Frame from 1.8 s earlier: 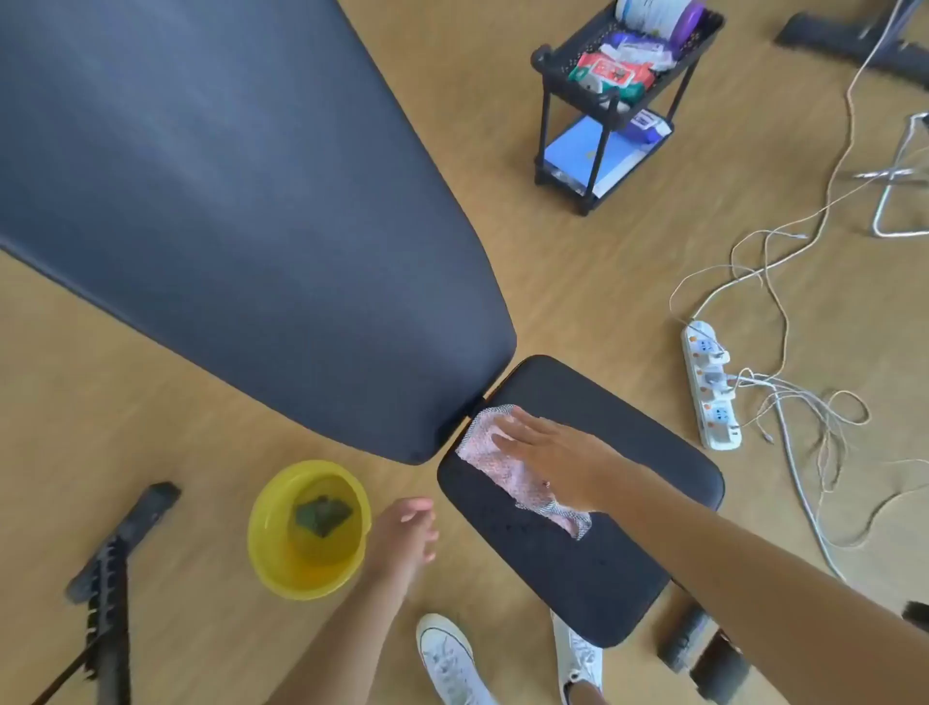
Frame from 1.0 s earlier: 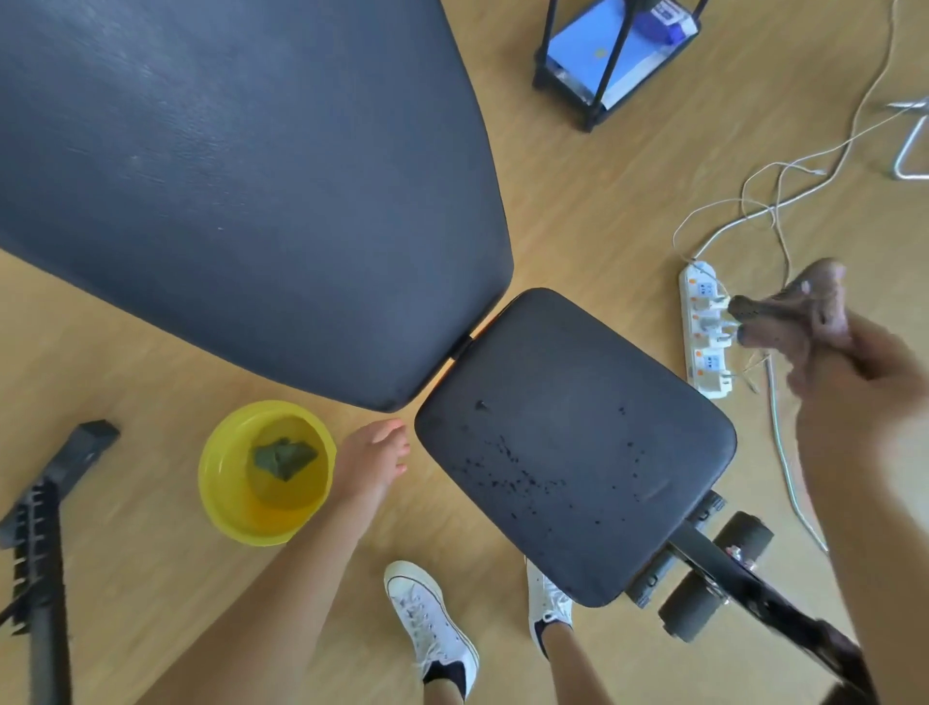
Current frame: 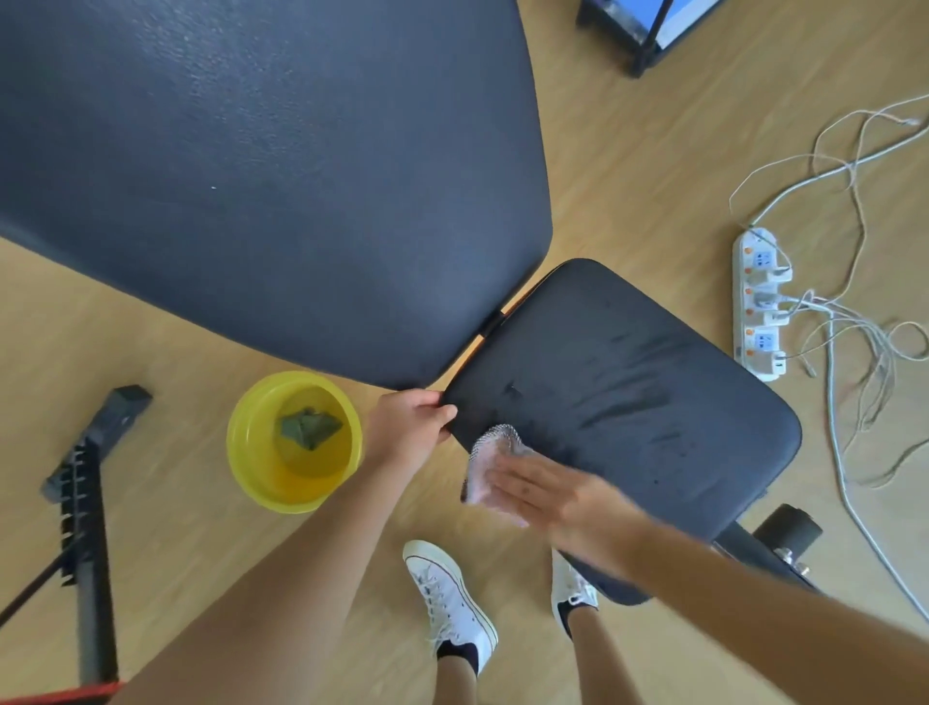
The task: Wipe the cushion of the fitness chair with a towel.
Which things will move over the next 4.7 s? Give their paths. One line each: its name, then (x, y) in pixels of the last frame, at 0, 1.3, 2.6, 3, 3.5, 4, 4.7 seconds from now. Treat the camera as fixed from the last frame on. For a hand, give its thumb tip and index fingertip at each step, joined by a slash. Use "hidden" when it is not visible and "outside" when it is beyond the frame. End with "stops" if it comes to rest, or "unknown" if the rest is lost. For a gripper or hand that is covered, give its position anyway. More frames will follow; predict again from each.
pink and grey towel: (493, 468) (488, 325) (729, 386) (686, 447) (746, 426) (738, 415) (539, 515)
left hand: (453, 410)/(439, 398) (421, 416)/(439, 397) (475, 404)/(450, 404) (472, 406)/(449, 410) (467, 406)/(432, 391) (469, 404)/(441, 392) (450, 400)/(437, 391)
right hand: (534, 477)/(494, 470) (498, 371)/(467, 354) (752, 417)/(731, 412) (721, 466)/(700, 466) (779, 463)/(753, 464) (752, 447)/(742, 457) (566, 540)/(548, 541)

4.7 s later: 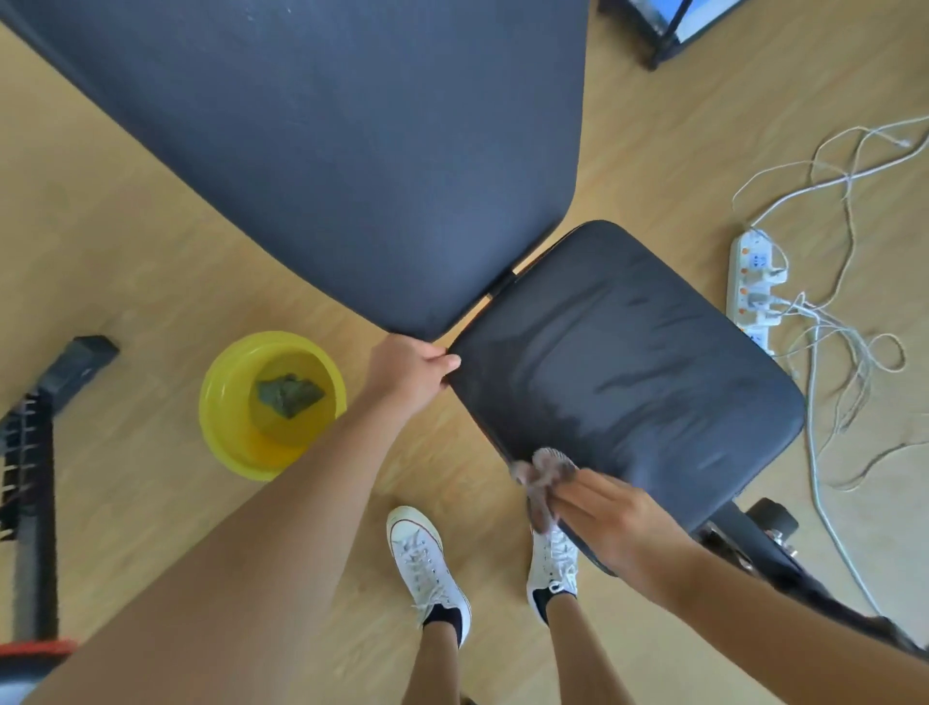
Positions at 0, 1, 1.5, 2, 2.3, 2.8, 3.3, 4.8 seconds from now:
pink and grey towel: (541, 480) (521, 243) (685, 262) (646, 240) (609, 203) (655, 238) (736, 502) (497, 445)
left hand: (455, 357)/(441, 349) (461, 356)/(426, 392) (466, 362)/(441, 389) (466, 362)/(444, 373) (469, 360)/(449, 387) (467, 363)/(455, 387) (461, 361)/(439, 358) (470, 352)/(447, 383)
right hand: (568, 506)/(549, 506) (538, 282)/(512, 272) (711, 279)/(699, 302) (681, 255)/(659, 262) (632, 193)/(627, 222) (676, 250)/(666, 270) (748, 501)/(729, 494) (509, 451)/(491, 437)

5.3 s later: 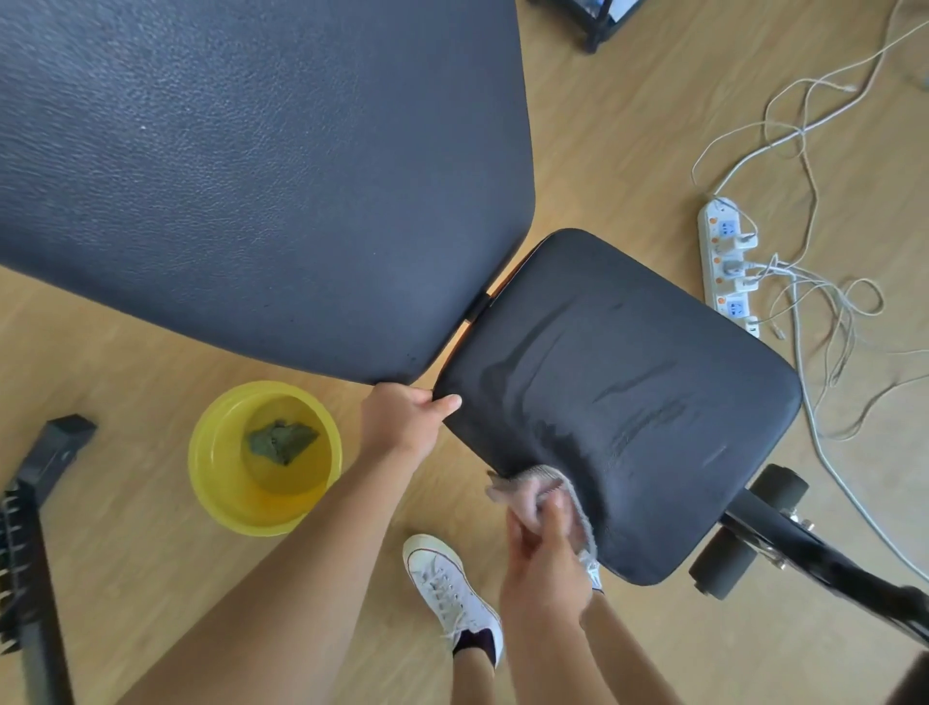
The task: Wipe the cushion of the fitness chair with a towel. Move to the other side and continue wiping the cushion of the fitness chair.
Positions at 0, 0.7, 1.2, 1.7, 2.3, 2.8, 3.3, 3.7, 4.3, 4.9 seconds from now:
pink and grey towel: (544, 504) (617, 542) outside outside outside outside outside outside outside outside
left hand: (456, 394)/(446, 409) (448, 403)/(439, 428) outside outside outside outside outside outside outside outside
right hand: (545, 506)/(557, 492) (598, 534)/(588, 546) (121, 698)/outside outside outside outside outside outside outside outside

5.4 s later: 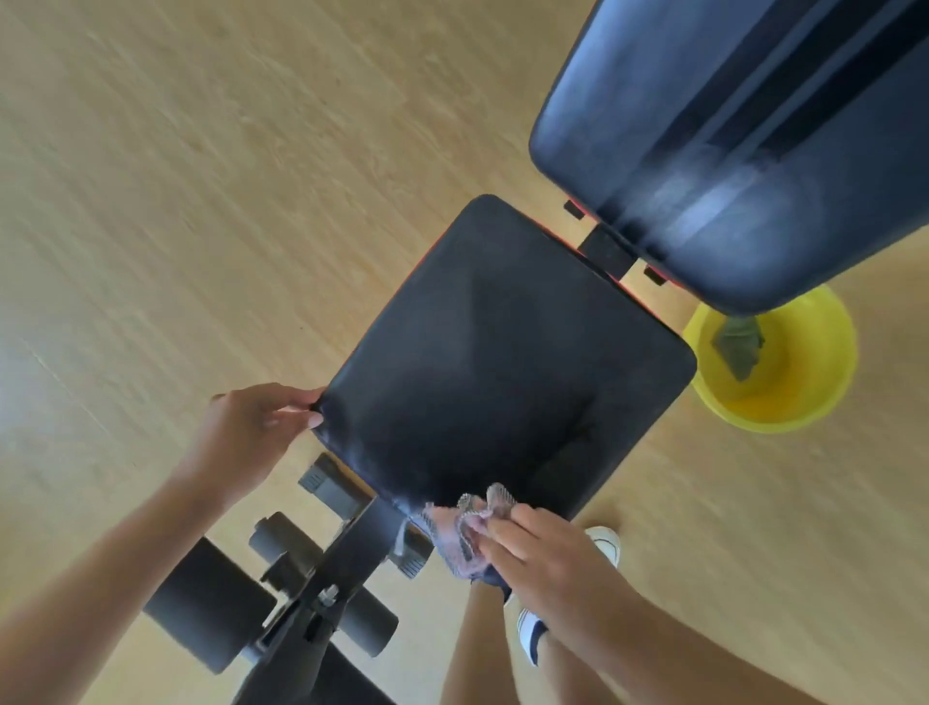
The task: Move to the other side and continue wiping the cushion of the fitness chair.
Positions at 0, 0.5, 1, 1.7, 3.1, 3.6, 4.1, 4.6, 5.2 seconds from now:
pink and grey towel: (464, 529) (502, 544) (477, 401) (444, 213) (669, 416) (590, 504) (417, 545) (590, 378) (493, 491)
left hand: (317, 418)/(322, 405) (322, 418)/(326, 404) (253, 389)/(272, 370) (341, 421)/(330, 407) stops
right hand: (499, 535)/(486, 534) (537, 550)/(519, 566) (330, 443)/(321, 424) (482, 191)/(482, 200) (685, 408)/(670, 425) (604, 501)/(575, 535) (410, 560)/(425, 560) (597, 406)/(582, 394) (502, 513)/(498, 541)

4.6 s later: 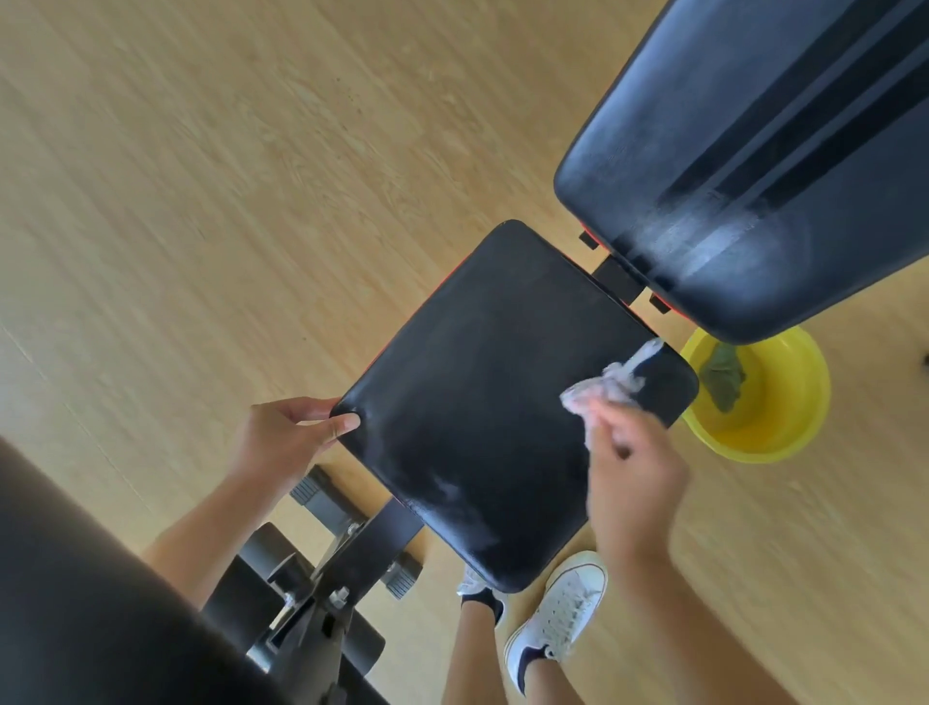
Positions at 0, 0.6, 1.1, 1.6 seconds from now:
pink and grey towel: (604, 390) (508, 494) (544, 541) (540, 506)
right hand: (610, 416)/(597, 404) (517, 516)/(512, 543) (554, 543)/(527, 539) (572, 505)/(559, 521)

